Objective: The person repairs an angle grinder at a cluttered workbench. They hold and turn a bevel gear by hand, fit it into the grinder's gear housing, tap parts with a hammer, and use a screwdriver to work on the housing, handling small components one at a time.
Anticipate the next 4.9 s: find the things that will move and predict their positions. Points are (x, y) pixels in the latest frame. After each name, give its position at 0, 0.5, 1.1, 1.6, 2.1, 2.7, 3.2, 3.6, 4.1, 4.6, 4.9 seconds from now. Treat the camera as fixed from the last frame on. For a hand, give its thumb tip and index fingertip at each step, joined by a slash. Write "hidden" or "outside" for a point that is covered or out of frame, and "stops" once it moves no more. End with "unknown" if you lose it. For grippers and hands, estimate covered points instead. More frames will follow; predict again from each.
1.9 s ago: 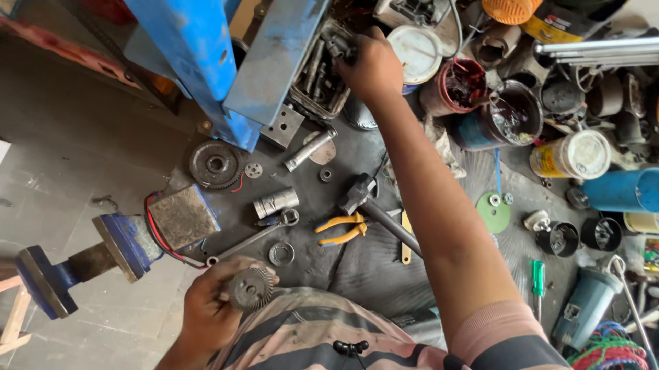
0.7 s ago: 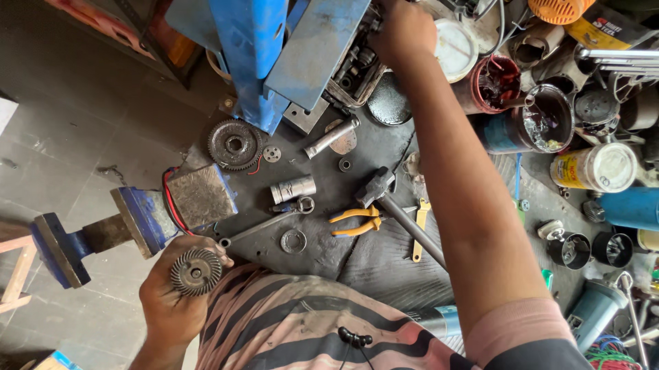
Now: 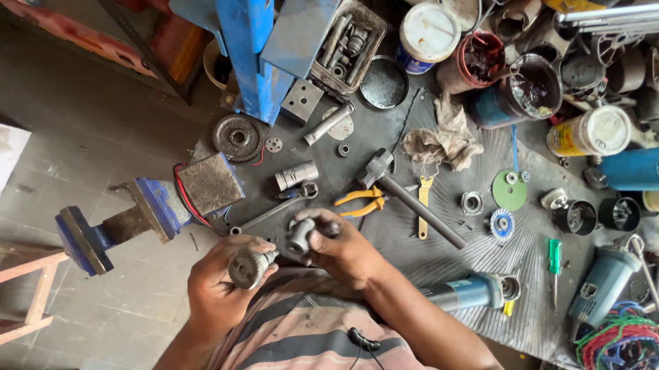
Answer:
bevel gear on spindle: (247, 268) (184, 272) (169, 226) (203, 188) (210, 195) (208, 199) (205, 200) (208, 204) (209, 205) (214, 201) (217, 199)
short steel socket: (300, 238) (239, 252) (209, 217) (213, 192) hidden hidden hidden hidden hidden hidden hidden
slim steel socket adapter: (329, 228) (268, 252) (240, 233) (235, 211) (284, 205) (184, 201) (229, 194) (170, 208) (201, 205) (195, 203) (211, 204)
left hand: (274, 267)/(263, 249) (219, 268)/(207, 249) (210, 235)/(194, 200) (224, 201)/(215, 165) (235, 206)/(230, 168) (228, 223)/(219, 170) (228, 225)/(222, 178) (230, 225)/(222, 176) (229, 225)/(221, 173) (230, 206)/(223, 186) (247, 190)/(228, 192)
right hand: (314, 234)/(300, 217) (235, 274)/(232, 248) (210, 230)/(212, 199) (211, 208)/(220, 177) (267, 217)/(275, 180) (184, 221)/(166, 181) (222, 191)/(234, 144) (182, 224)/(167, 195) (167, 226)/(153, 190) (191, 224)/(175, 192) (334, 195)/(351, 188)

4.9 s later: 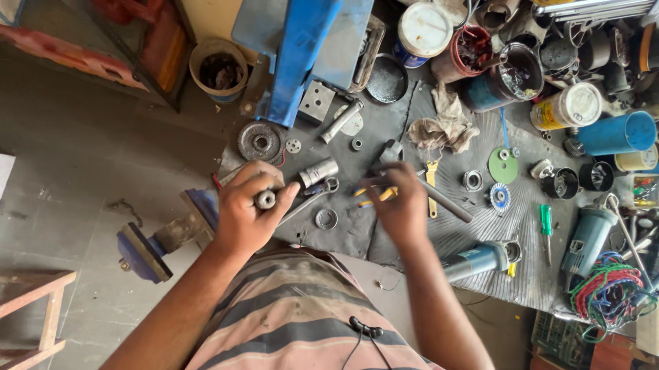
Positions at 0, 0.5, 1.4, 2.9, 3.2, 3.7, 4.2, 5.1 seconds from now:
slim steel socket adapter: (266, 200) (278, 194) hidden (256, 188) (257, 187) (258, 185) (262, 180) (268, 171)
steel-handled hammer: (427, 187) (406, 170) (279, 222) (329, 194) (307, 192) (330, 179) (328, 184) (365, 157)
left hand: (295, 185)/(279, 189) (303, 174)/(295, 169) (294, 177)/(273, 191) (285, 184)/(278, 174) (287, 184)/(279, 180) (285, 178)/(273, 184) (286, 183)/(280, 181) (288, 180)/(282, 176)
right hand: (359, 184)/(373, 177) (408, 185)/(416, 169) (291, 261)/(293, 216) (313, 238)/(324, 214) (314, 249)/(321, 211) (337, 237)/(351, 217) (328, 227)/(339, 204) (328, 202)/(322, 172)

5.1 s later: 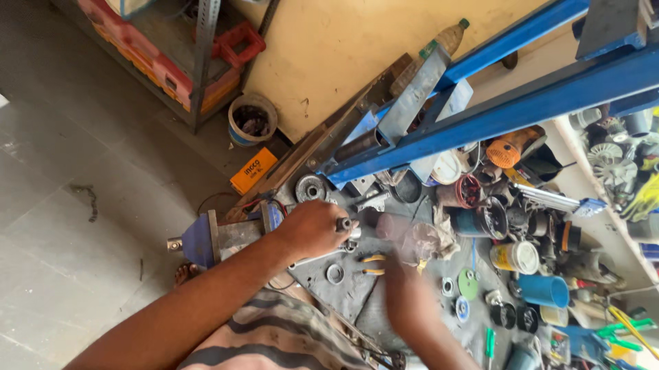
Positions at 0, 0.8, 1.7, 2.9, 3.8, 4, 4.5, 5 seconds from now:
bevel gear on spindle: hidden hidden hidden (396, 274) (385, 291) (386, 326) outside outside
short steel socket: hidden hidden hidden (399, 253) (392, 228) stops
slim steel socket adapter: (344, 224) (346, 228) (336, 235) hidden (377, 250) stops
steel-handled hammer: (402, 242) (599, 262) (381, 255) (396, 242) stops
left hand: (352, 237)/(344, 232) (348, 236)/(342, 236) (345, 238)/(337, 236) (404, 231)/(402, 246) (391, 301)/(385, 278) (398, 347)/(392, 311) outside outside
right hand: (390, 263)/(391, 240) (534, 290)/(514, 281) (383, 288)/(395, 275) (395, 286)/(396, 270) (396, 310)/(398, 297) (383, 351)/(387, 333) outside outside

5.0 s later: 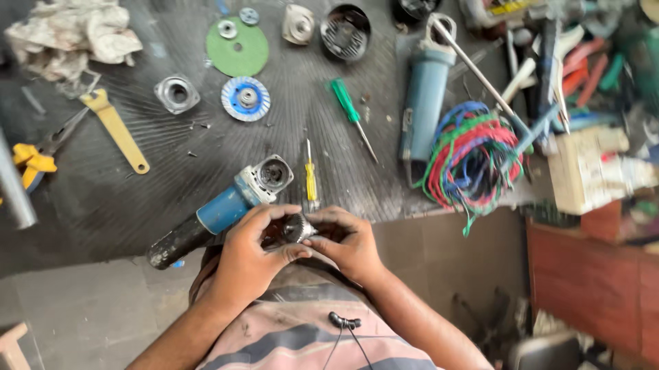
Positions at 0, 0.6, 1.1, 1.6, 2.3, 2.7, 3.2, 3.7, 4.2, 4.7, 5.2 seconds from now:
bevel gear on spindle: (297, 228) (277, 164) (268, 173) (261, 174) (254, 172) (246, 174) (261, 170) hidden hidden hidden hidden
blue and black angle grinder: (219, 213) (226, 202) (222, 193) (213, 193) (207, 192) (192, 201) stops
square metal bearing cover: (177, 94) (177, 94) (177, 94) (177, 94) (177, 94) (181, 92) (185, 117) (267, 173) (262, 172) (257, 168) (263, 171)
left hand: (309, 253)/(295, 213) (255, 218)/(216, 180) (223, 206)/(216, 172) (219, 209)/(208, 172) (207, 201)/(188, 163) (191, 112)/(159, 64) (213, 140)/(164, 101) (280, 194)/(248, 162) (260, 193)/(241, 161) (256, 193)/(229, 150) (249, 185)/(236, 156)
right hand: (309, 242)/(308, 220) (290, 162)/(283, 150) (277, 176)/(269, 165) (272, 181)/(265, 168) (258, 183)/(264, 173) (264, 187)/(261, 180) (261, 190)/(285, 171) (288, 203)/(275, 148) (281, 191)/(264, 151) (278, 197)/(261, 142) (272, 193)/(259, 155)

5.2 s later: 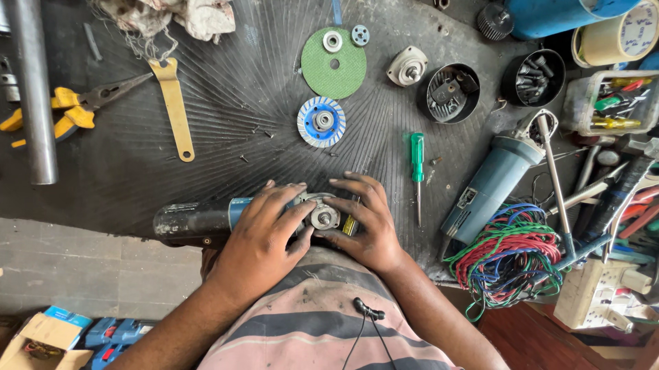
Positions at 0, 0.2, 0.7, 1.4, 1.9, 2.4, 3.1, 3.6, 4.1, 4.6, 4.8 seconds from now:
left hand: (308, 231)/(310, 202) (309, 236)/(306, 189) (308, 238)/(310, 193) (310, 233)/(307, 188) (306, 234)/(310, 191) (300, 231)/(306, 190) (303, 237)/(303, 198) (310, 236)/(307, 193) (312, 235)/(311, 191) (315, 242)/(319, 201) (318, 240)/(315, 204)
right hand: (323, 238)/(327, 199) (326, 239)/(327, 199) (334, 235)/(328, 193) (340, 242)/(332, 188) (331, 237)/(337, 198) (332, 244)/(341, 196) (327, 244)/(325, 193) (330, 235)/(323, 193) (333, 231)/(320, 193) (339, 239)/(332, 200) (342, 233)/(323, 220)

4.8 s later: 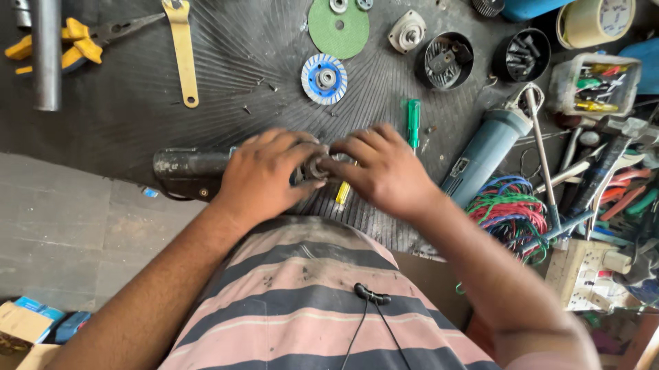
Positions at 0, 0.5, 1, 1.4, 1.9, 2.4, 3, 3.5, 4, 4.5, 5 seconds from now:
blue and black angle grinder: (235, 168) (235, 164) (234, 165) (230, 166) (231, 167) (227, 173) (226, 170) (233, 176) (248, 173) (246, 166) (257, 167)
left hand: (318, 188)/(318, 150) (319, 186)/(306, 154) (317, 188)/(309, 150) (314, 187)/(311, 151) (309, 192)/(315, 150) (305, 194)/(307, 149) (302, 191)/(304, 151) (300, 191)/(305, 154) (302, 198)/(305, 151) (294, 193)/(302, 138) outside
right hand: (343, 179)/(326, 162) (331, 173)/(334, 163) (329, 176)/(335, 165) (319, 177)/(333, 161) (324, 194)/(329, 153) (323, 195)/(327, 151) (321, 195)/(325, 144) (326, 188)/(320, 176) (317, 179)/(326, 178) (311, 183)/(343, 184) (351, 212)/(367, 218)

